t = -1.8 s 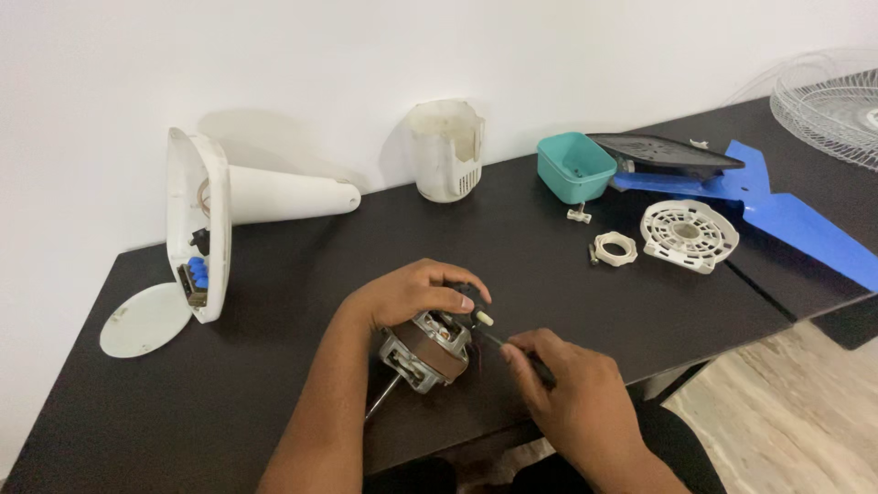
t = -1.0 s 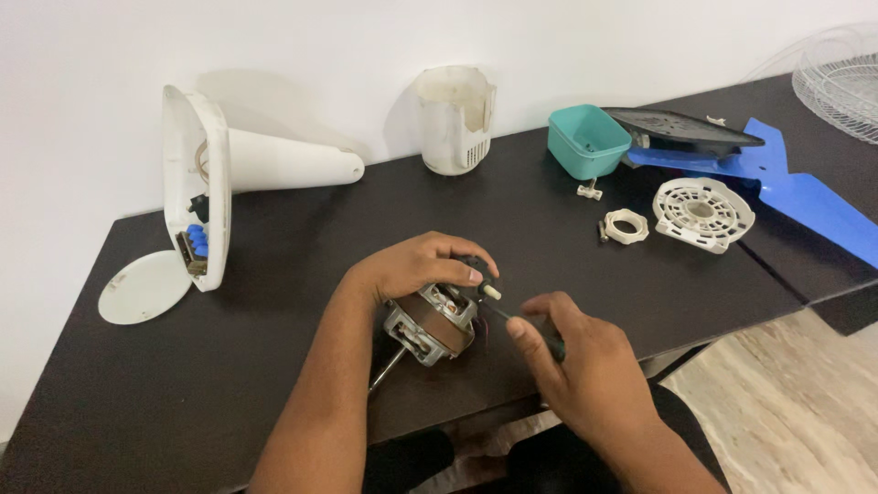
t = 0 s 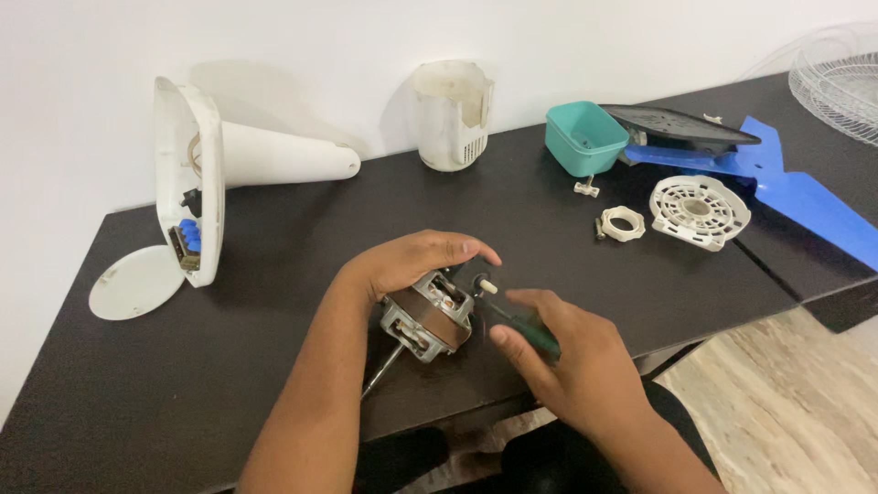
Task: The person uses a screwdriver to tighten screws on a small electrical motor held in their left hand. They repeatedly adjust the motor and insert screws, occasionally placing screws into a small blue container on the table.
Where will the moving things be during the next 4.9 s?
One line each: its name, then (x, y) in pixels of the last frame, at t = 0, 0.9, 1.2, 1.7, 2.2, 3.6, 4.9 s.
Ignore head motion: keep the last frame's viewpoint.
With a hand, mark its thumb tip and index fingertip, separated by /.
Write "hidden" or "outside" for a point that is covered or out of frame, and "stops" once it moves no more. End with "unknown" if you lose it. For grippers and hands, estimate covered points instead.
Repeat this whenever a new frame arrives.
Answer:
right hand: (504, 336)/(518, 307) (504, 331)/(515, 300) (517, 337)/(512, 315) (514, 340)/(511, 323) (514, 333)/(517, 315) (518, 319)/(537, 317) (524, 335)/(537, 334)

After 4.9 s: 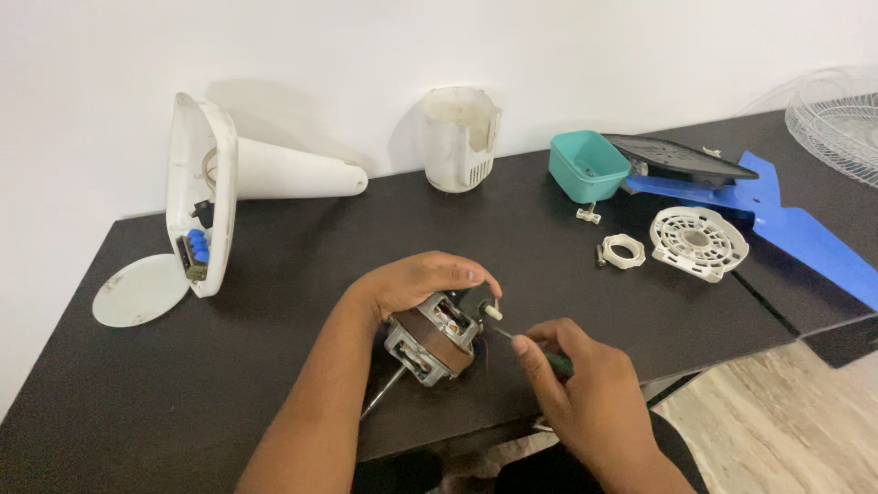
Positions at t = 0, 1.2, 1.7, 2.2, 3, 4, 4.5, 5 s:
right hand: (524, 352)/(537, 352) (511, 365)/(515, 338) (509, 355)/(511, 328) (512, 346)/(517, 337) (520, 355)/(536, 347) (524, 349)/(533, 349) (520, 347)/(529, 343) (516, 349)/(525, 333)

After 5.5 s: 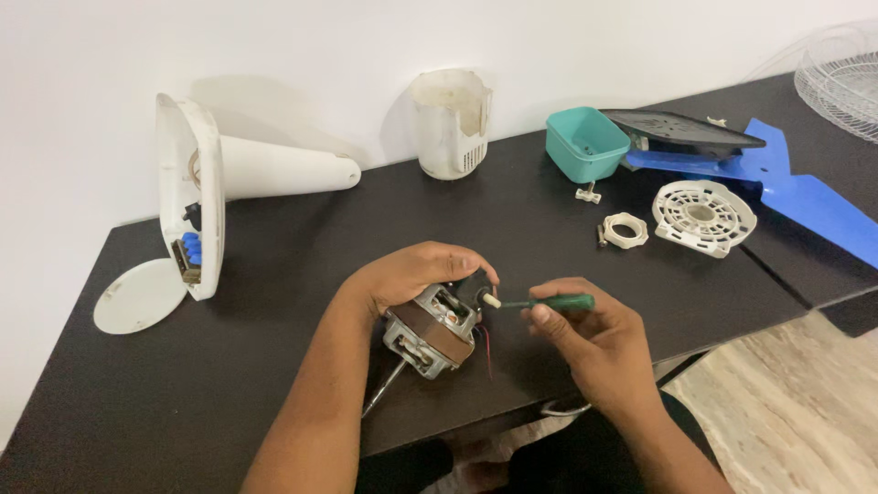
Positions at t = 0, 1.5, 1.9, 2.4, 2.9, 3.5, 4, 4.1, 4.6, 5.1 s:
green-handled screwdriver: (551, 302) (498, 274) (491, 279) (492, 283) (492, 288) (491, 296) (487, 297) (488, 296) (492, 290) (498, 287)
left hand: (476, 261)/(492, 284) (475, 251)/(479, 267) (479, 266)/(483, 255) (481, 270)/(482, 266) (475, 270)/(481, 264) (463, 251)/(475, 269) stops
right hand: (536, 313)/(532, 297) (486, 306)/(489, 259) (483, 306)/(483, 246) (479, 310)/(484, 257) (472, 312)/(486, 260) (483, 313)/(475, 258) (478, 314)/(464, 254) (477, 315)/(469, 253) (468, 306)/(480, 260) (475, 305)/(479, 256)

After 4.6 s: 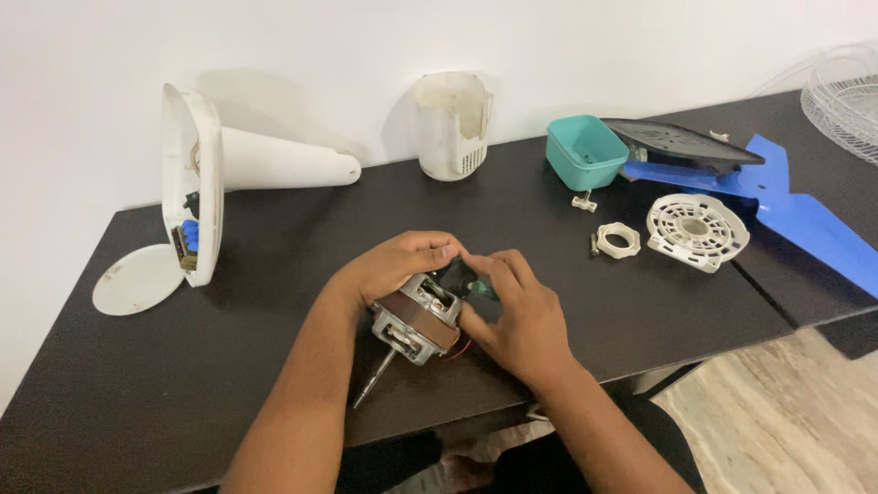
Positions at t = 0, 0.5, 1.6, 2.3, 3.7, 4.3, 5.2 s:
green-handled screwdriver: (481, 290) (488, 286) (471, 301) (538, 287) (518, 300) stops
left hand: (456, 249)/(467, 270) (456, 247)/(462, 271) (451, 256)/(465, 269) (453, 260)/(467, 258) (449, 260)/(461, 260) (447, 267)/(460, 265) (445, 269)/(460, 266)
right hand: (457, 304)/(471, 258) (464, 303)/(470, 255) (465, 314)/(449, 258) (519, 276)/(509, 275) (502, 293)/(500, 284) (490, 300)/(496, 277) (494, 294)/(498, 306)

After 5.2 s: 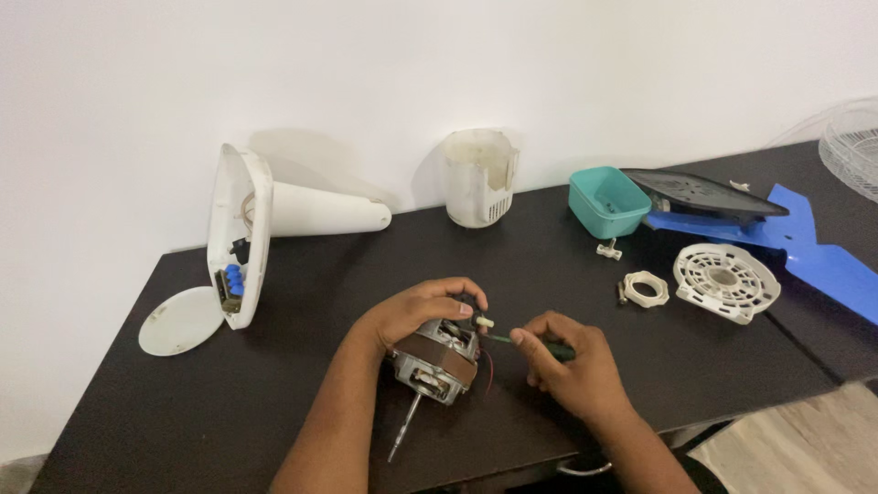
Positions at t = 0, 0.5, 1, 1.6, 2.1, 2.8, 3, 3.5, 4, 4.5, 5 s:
green-handled screwdriver: (540, 347) (541, 347) (541, 362) (542, 363) (540, 360) (541, 362) (534, 369) (536, 371) (537, 368) (541, 362) (549, 360)
left hand: (470, 312)/(483, 308) (467, 317)/(488, 317) (466, 321)/(488, 320) stops
right hand: (517, 337)/(521, 349) (519, 333)/(521, 353) (518, 343)/(512, 352) (515, 358)/(520, 355) (528, 335)/(520, 357) (516, 352)/(515, 340) (506, 365)/(523, 361) (520, 362)/(522, 353) (519, 363)/(534, 360) (523, 354)/(529, 345) (530, 348)/(528, 358)

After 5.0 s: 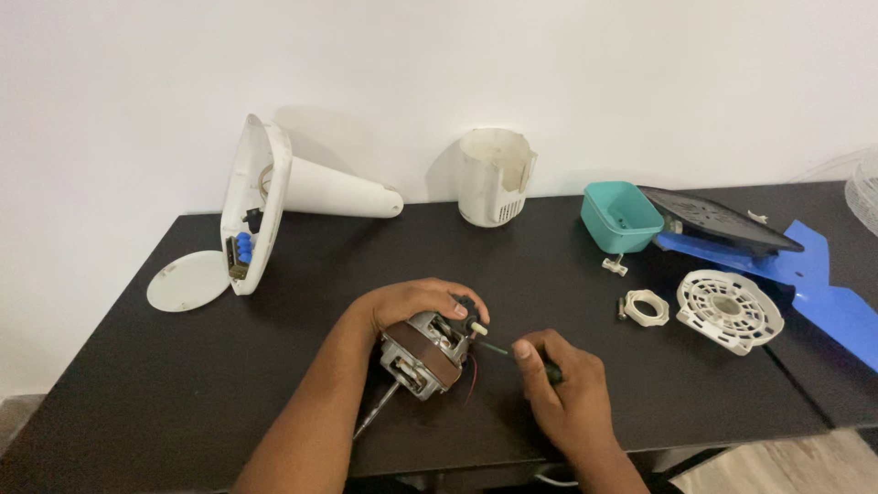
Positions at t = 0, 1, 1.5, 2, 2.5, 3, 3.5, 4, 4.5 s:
green-handled screwdriver: (536, 362) (525, 373) (520, 374) (524, 377) (521, 375) stops
right hand: (519, 349)/(516, 358) (505, 366)/(509, 366) (497, 366)/(506, 367) (503, 368)/(510, 356) (497, 375)/(504, 349) (501, 382)/(498, 365) (501, 379)/(500, 363) (507, 382)/(497, 365) (504, 387)/(497, 370)

